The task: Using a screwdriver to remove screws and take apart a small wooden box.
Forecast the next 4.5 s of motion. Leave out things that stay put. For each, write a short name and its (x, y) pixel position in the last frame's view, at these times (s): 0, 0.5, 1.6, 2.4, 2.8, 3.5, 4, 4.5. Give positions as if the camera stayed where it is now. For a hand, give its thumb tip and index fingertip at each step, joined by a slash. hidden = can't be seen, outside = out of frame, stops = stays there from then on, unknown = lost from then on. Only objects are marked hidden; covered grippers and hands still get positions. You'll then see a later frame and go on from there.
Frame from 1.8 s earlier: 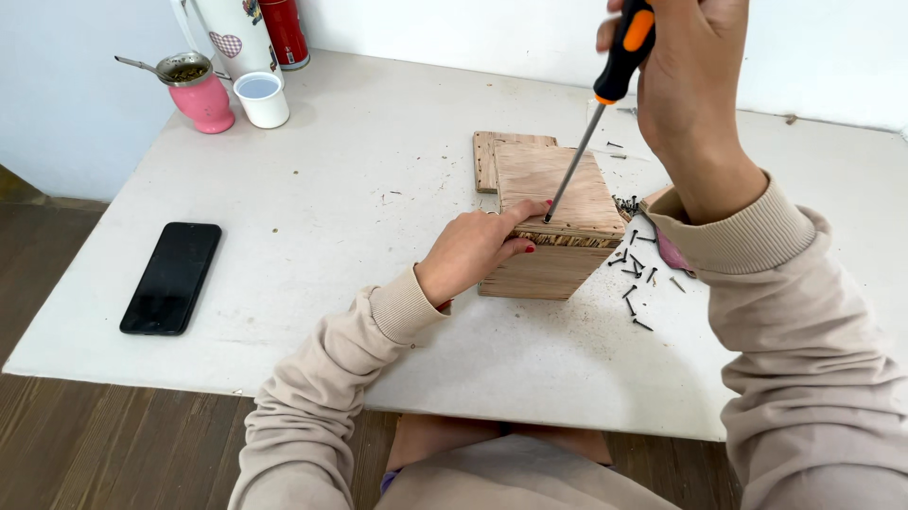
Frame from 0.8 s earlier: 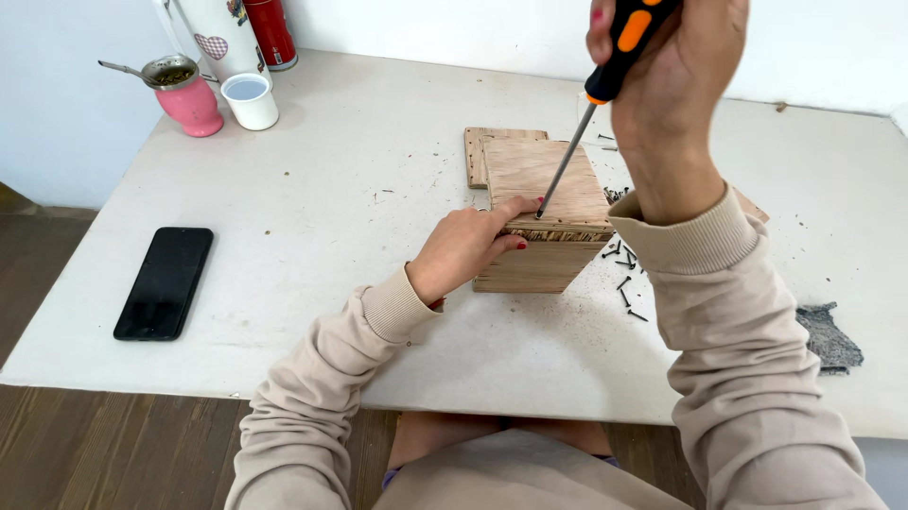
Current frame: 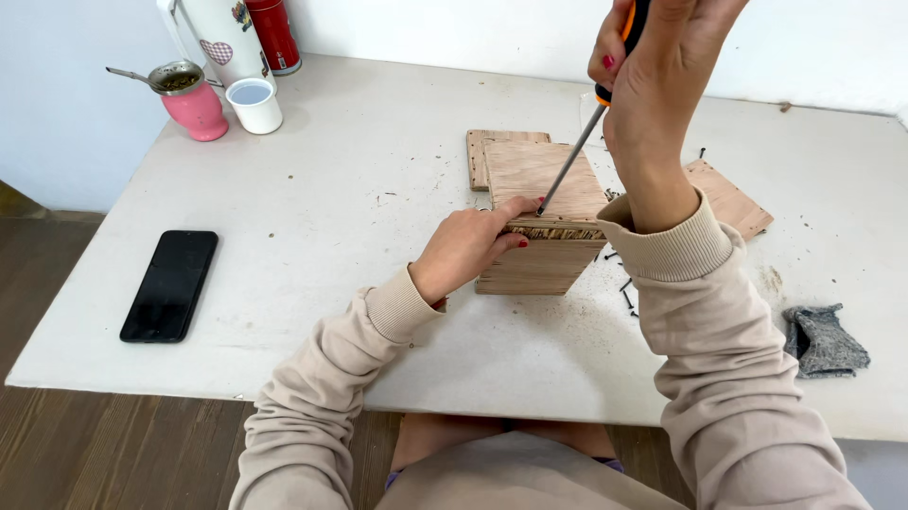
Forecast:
black and orange screwdriver: (602, 102) (580, 91) (600, 91) (599, 108) (592, 106) (599, 100) (595, 105) (599, 96)
right hand: outside outside outside/(660, 8) outside outside/(634, 10) outside/(617, 2) outside/(629, 7) outside/(624, 28)

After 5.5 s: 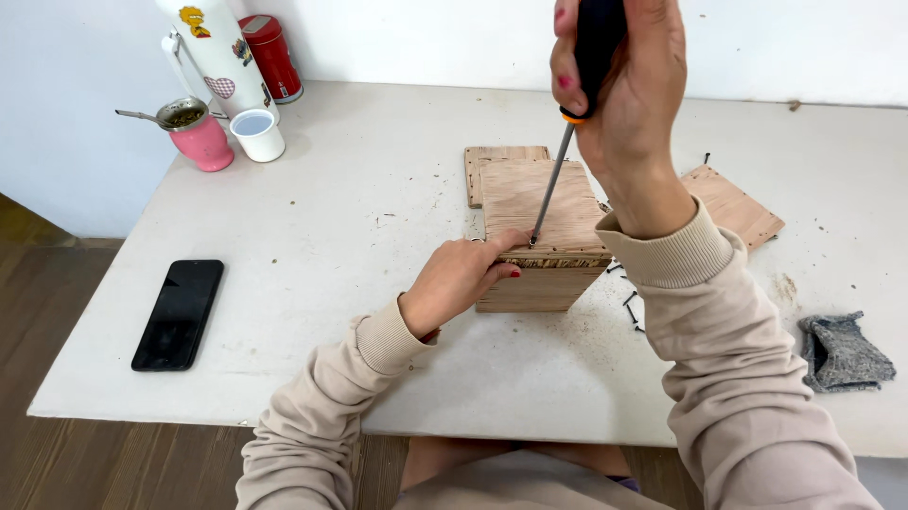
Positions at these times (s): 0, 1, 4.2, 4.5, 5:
right hand: outside (619, 2)/(596, 28) (592, 10)/(590, 52) (603, 30)/(582, 65) unknown

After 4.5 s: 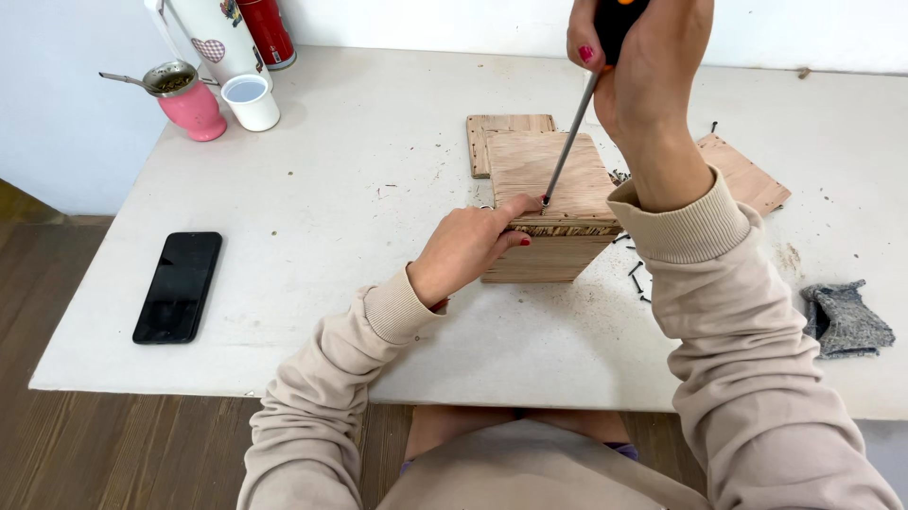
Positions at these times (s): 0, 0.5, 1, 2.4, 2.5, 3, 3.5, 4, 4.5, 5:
black and orange screwdriver: (597, 71) hidden hidden (574, 173) (577, 176) (581, 191) (586, 187) (684, 169) (741, 246) (803, 206)
plywood panel with screw holes: (550, 176) (550, 175) (550, 176) (544, 195) (544, 149) (544, 157) (543, 157) (557, 180) (576, 180) (573, 158)
plywood panel with rough edge: (545, 256) (545, 257) (544, 256) (544, 256) (544, 257) (544, 257) (545, 258) (546, 258) (569, 259) (558, 225)
left hand: (523, 234)/(537, 204) (524, 235)/(536, 202) (523, 235)/(536, 203) (529, 237)/(537, 203) (528, 238)/(531, 203) (528, 241)/(524, 214) (531, 241)/(533, 206) (527, 235)/(542, 204) (543, 249)/(562, 223) (544, 217)/(560, 198)

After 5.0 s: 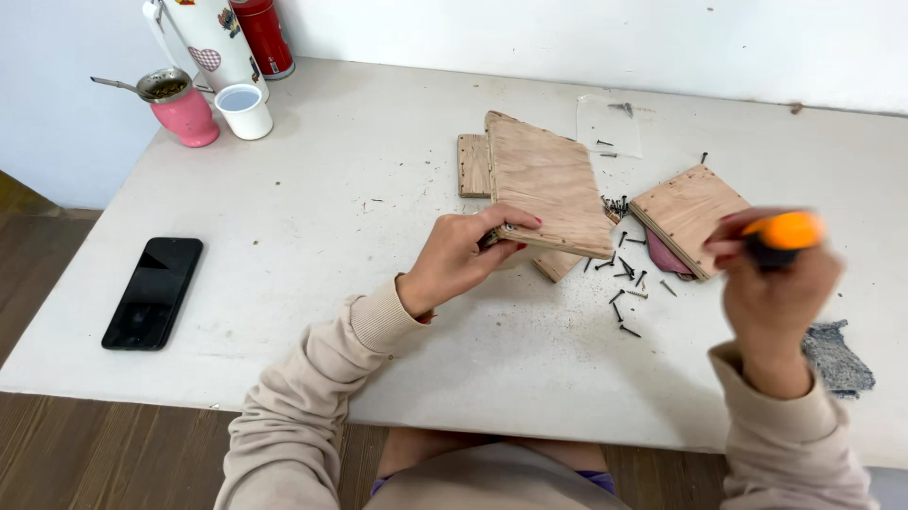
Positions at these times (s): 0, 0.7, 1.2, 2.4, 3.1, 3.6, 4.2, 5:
black and orange screwdriver: (773, 248) (564, 120) (552, 128) (557, 153) (554, 123) (565, 113) (574, 140) (573, 127)
plywood panel with screw holes: (548, 186) (548, 202) (546, 206) (533, 201) (546, 205) (546, 211) (551, 211) (538, 207)
plywood panel with rough edge: (531, 252) (536, 285) stops
left hand: (518, 243)/(533, 225) (535, 260)/(536, 231) (537, 270)/(537, 242) (530, 260)/(527, 233) (536, 265)/(534, 240) (540, 275)/(535, 251) (539, 274)/(540, 247) (539, 269)/(538, 242)
right hand: (716, 237)/(720, 226) outside/(587, 41) (605, 20)/(560, 50) (580, 69)/(599, 65) (563, 76)/(562, 67) (594, 62)/(591, 52) (633, 89)/(584, 77) (627, 73)/(598, 43)

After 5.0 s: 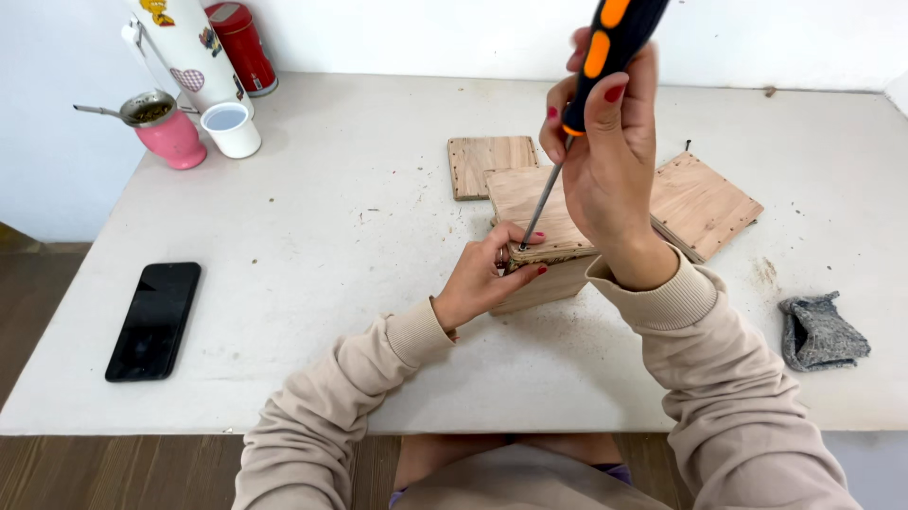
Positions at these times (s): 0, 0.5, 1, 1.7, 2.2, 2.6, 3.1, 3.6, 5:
black and orange screwdriver: (575, 129) (588, 139) (613, 124) (547, 237) (563, 219) (558, 197) (559, 198) (560, 175) (791, 215)
plywood panel with screw holes: (536, 208) (537, 209) (550, 210) (535, 200) (555, 247) (572, 237) (572, 243) (575, 245) (712, 169)
plywood panel with rough edge: (545, 285) (546, 283) (548, 284) (541, 293) (555, 286) (562, 279) (565, 283) (569, 280) (512, 195)
left hand: (542, 268)/(539, 242) (541, 268)/(538, 242) (541, 268)/(538, 243) (542, 267)/(538, 244) (549, 276)/(537, 248) (554, 278)/(532, 243) (560, 279)/(538, 241) (549, 279)/(538, 238) (446, 153)/(447, 144)
right hand: (627, 75)/(593, 47) (655, 87)/(622, 34) (739, 53)/(601, 40) (547, 251)/(548, 239) (538, 245)/(543, 231) (526, 228)/(537, 224) (518, 229)/(533, 223) (532, 209)/(536, 206) (748, 183)/(776, 199)

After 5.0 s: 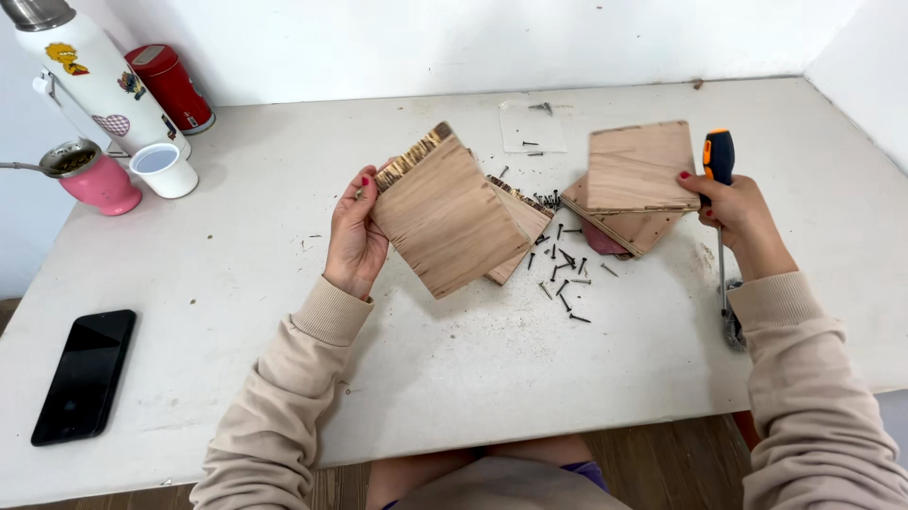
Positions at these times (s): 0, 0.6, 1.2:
black and orange screwdriver: (718, 205) (712, 249) (676, 196)
plywood panel with screw holes: (641, 167) (642, 205) (596, 158)
plywood panel with rough edge: (447, 213) (446, 143) (435, 165)
left hand: (374, 178)/(376, 169) (422, 133)/(425, 125) (417, 204)/(440, 192)
right hand: (675, 178)/(703, 191) (674, 221)/(700, 227) (640, 170)/(649, 172)

